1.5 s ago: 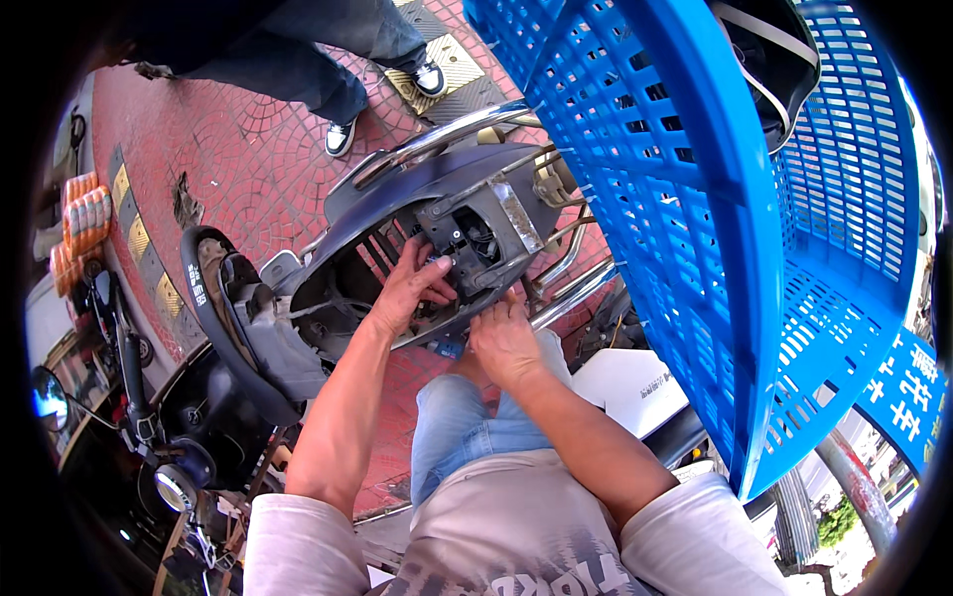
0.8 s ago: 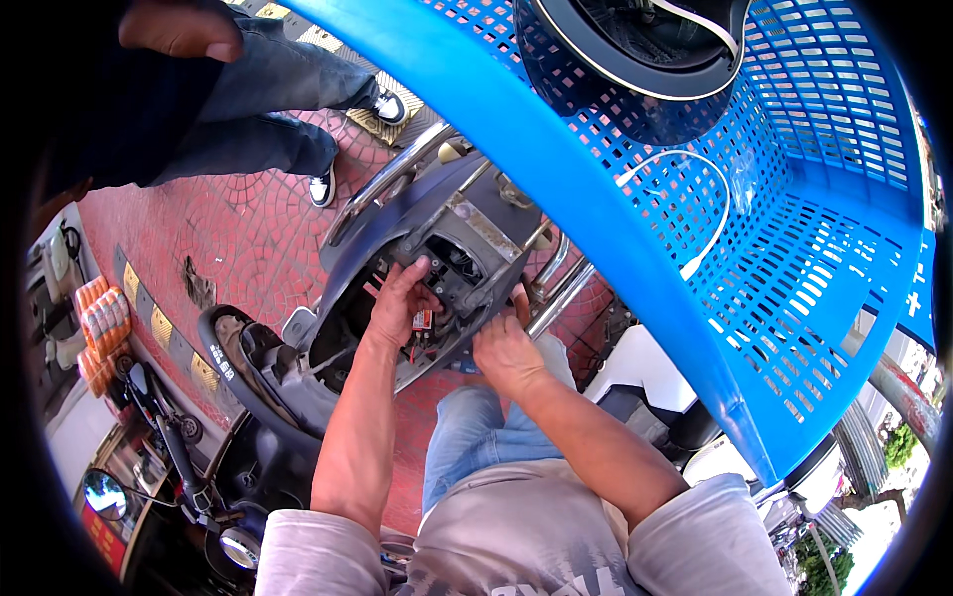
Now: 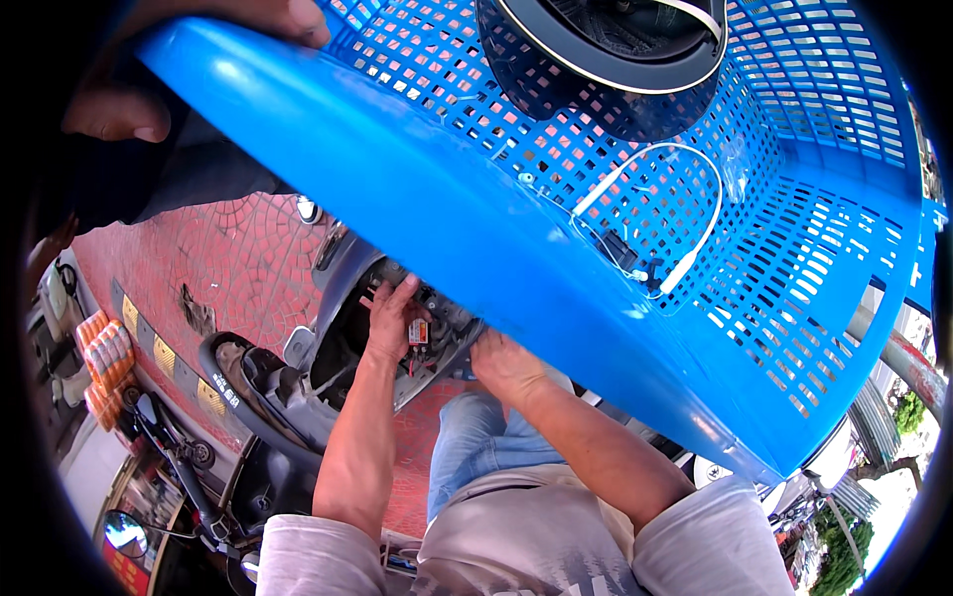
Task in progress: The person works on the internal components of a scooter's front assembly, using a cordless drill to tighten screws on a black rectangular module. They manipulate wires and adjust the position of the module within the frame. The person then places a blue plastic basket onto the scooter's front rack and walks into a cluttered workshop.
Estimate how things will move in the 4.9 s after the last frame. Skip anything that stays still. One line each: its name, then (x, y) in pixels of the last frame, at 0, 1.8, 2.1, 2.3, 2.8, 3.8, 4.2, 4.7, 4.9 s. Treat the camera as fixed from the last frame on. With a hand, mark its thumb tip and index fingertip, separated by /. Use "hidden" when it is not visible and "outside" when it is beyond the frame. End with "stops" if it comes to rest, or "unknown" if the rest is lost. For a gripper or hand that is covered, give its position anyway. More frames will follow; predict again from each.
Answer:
black rectangular controller module with white label: (418, 331) hidden hidden hidden (418, 331) (423, 308) (438, 297) (417, 318) (417, 318)
left hand: (409, 277)/(415, 277) (395, 275)/(427, 262) (381, 276)/(403, 260) (386, 278)/(400, 265) (408, 286)/(414, 285) (396, 301)/(403, 316) (396, 286)/(389, 293) (402, 408)/(425, 420) (458, 483)/(472, 487)

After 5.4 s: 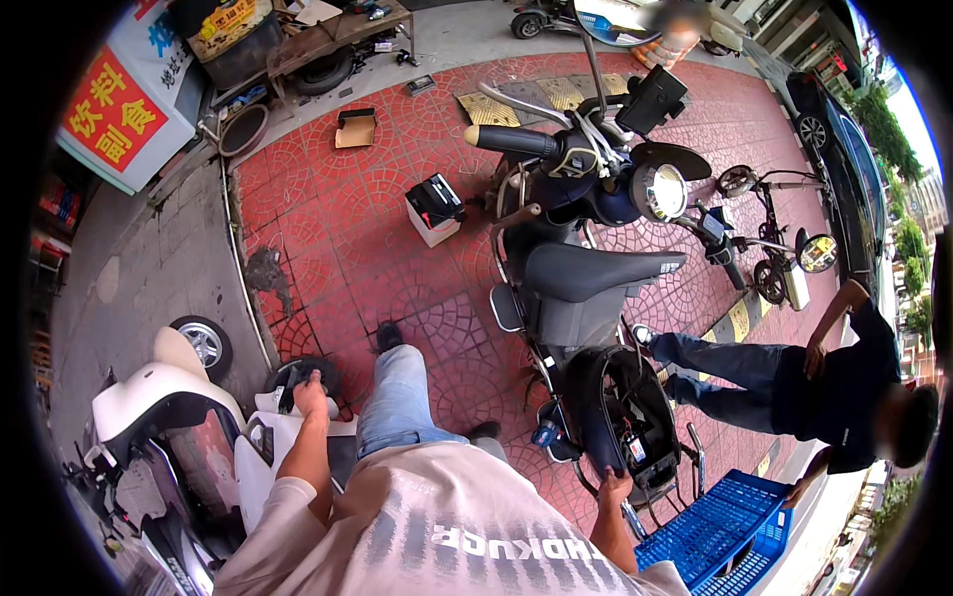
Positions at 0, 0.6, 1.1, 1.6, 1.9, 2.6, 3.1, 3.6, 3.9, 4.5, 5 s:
left hand: (312, 369)/(320, 387) (272, 261)/(271, 270) (268, 162)/(271, 169) (320, 94)/(329, 97) (333, 66)/(342, 70) (413, 14)/(420, 16) outside outside outside outside outside
right hand: (602, 466)/(609, 469) (481, 358)/(480, 370) (450, 111)/(452, 118) (346, 2)/(349, 4) outside outside outside outside outside outside outside

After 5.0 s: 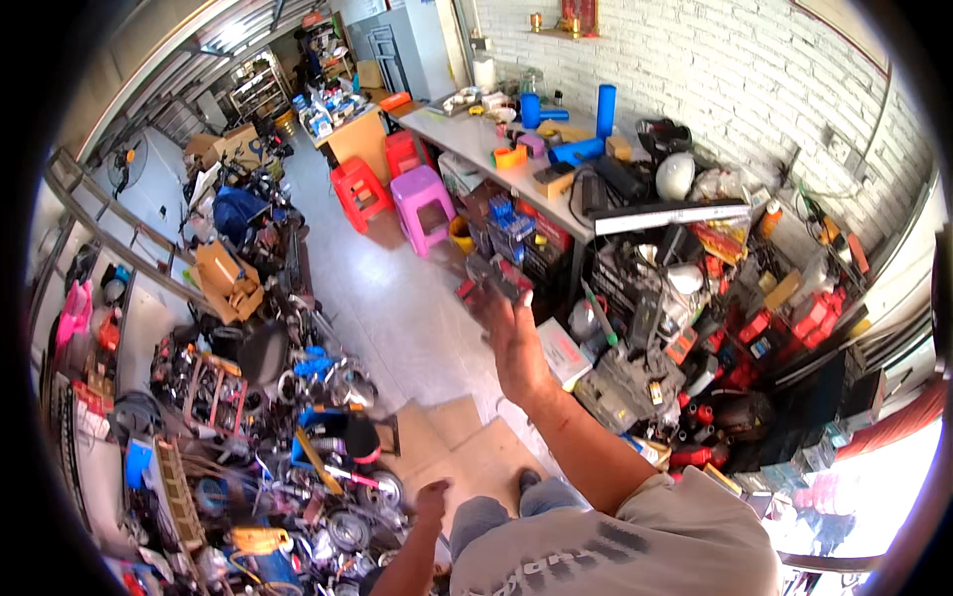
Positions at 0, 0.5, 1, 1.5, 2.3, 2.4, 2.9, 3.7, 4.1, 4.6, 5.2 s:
smartphone: (552, 173) (552, 173) (552, 173) (581, 181) (575, 188) (575, 188) (548, 305) outside outside hidden hidden
left hand: (442, 479)/(452, 478) (448, 270)/(453, 291) (506, 220)/(500, 206) (576, 192)/(574, 177) (568, 202)/(569, 181) (569, 200)/(571, 180) (515, 304)/(556, 308) outside outside unknown
right hand: (528, 305)/(483, 298) (522, 310)/(545, 310) (564, 402)/(568, 411) (440, 447)/(438, 456) (420, 393)/(415, 405) (421, 399)/(417, 412) (490, 431)/(501, 427) outside outside unknown

